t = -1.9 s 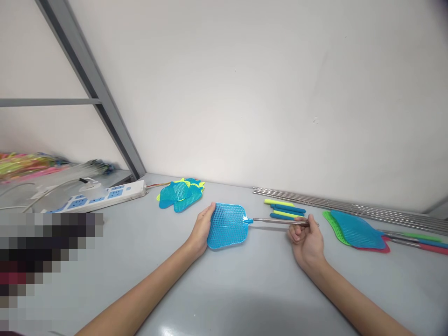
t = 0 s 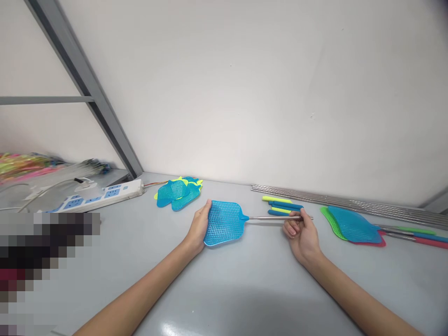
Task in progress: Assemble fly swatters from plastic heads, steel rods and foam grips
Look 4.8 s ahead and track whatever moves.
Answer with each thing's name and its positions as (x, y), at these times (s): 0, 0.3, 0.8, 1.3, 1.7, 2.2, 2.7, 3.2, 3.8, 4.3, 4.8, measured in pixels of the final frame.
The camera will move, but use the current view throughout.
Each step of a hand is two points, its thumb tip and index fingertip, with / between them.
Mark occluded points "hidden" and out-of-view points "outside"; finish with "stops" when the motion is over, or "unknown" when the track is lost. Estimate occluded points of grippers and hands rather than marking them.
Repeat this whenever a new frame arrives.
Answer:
blue plastic mesh swatter head: (225, 223) (224, 223) (225, 225) (230, 231) (234, 236) stops
steel rod: (279, 217) (278, 218) (279, 218) (285, 220) stops
left hand: (213, 201)/(221, 206) (213, 202)/(221, 207) (219, 205)/(227, 210) (232, 221)/(240, 218) (235, 227)/(245, 223) stops

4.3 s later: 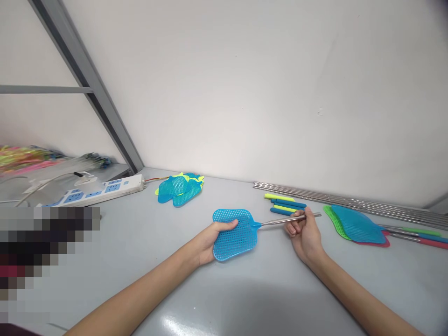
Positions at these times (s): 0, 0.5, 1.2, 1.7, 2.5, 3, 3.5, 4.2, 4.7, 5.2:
blue plastic mesh swatter head: (234, 233) (233, 234) (233, 237) (232, 237) (233, 235) (231, 230) (228, 221) stops
steel rod: (290, 219) (290, 221) (293, 226) (293, 227) (291, 224) (288, 224) (283, 221) stops
left hand: (238, 222)/(247, 221) (237, 222)/(246, 222) (237, 223)/(247, 224) (236, 224)/(246, 225) (237, 222)/(246, 224) (237, 220)/(242, 217) (230, 209)/(235, 210) stops
right hand: (306, 208)/(298, 217) (307, 211)/(298, 219) (308, 216)/(297, 224) (308, 218)/(296, 226) (303, 215)/(292, 223) (302, 214)/(290, 221) (299, 214)/(291, 218) (302, 216)/(297, 219) stops

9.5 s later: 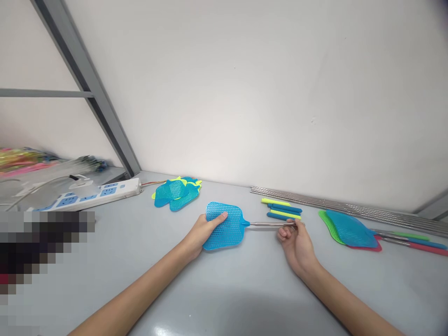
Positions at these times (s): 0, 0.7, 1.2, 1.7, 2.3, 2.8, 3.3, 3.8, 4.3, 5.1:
blue plastic mesh swatter head: (225, 226) (225, 226) (225, 227) (224, 227) (224, 227) (225, 227) (228, 227) (231, 229) (237, 236) (236, 233)
left hand: (228, 212)/(231, 215) (228, 213)/(230, 216) (228, 212)/(230, 216) (228, 212)/(230, 216) (228, 213)/(230, 216) (230, 214)/(232, 215) (234, 221)/(234, 216) (237, 227)/(238, 224) (242, 240)/(243, 248) (242, 236)/(235, 247)

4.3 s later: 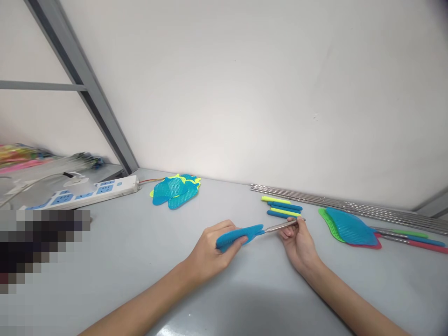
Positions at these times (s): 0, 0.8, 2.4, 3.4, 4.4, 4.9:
blue plastic mesh swatter head: (238, 235) (237, 232) (221, 219) stops
steel rod: (285, 225) (284, 225) (272, 203) (271, 204) (276, 206) (275, 209)
blue foam grip: (288, 206) (288, 206) (290, 206) (304, 201) (309, 205) (307, 206)
left hand: (243, 239)/(244, 247) (243, 235)/(235, 246) (225, 211)/(225, 210) stops
right hand: (299, 216)/(291, 221) (299, 216)/(291, 220) (303, 210)/(305, 204) (316, 206)/(314, 202) stops

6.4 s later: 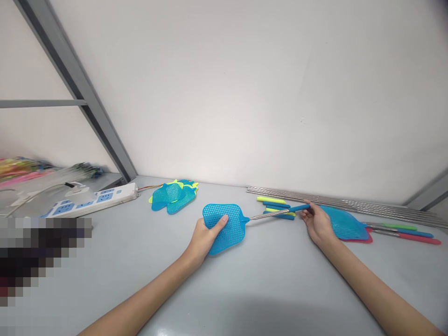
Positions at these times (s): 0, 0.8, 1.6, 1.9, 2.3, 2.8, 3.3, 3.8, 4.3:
right hand: (309, 204)/(308, 201) (309, 204)/(306, 201) (306, 203)/(304, 201) (305, 203)/(303, 201) (304, 203)/(301, 201) (304, 203)/(302, 201) (302, 204)/(299, 202) (304, 200)/(302, 197) (307, 197)/(305, 194)

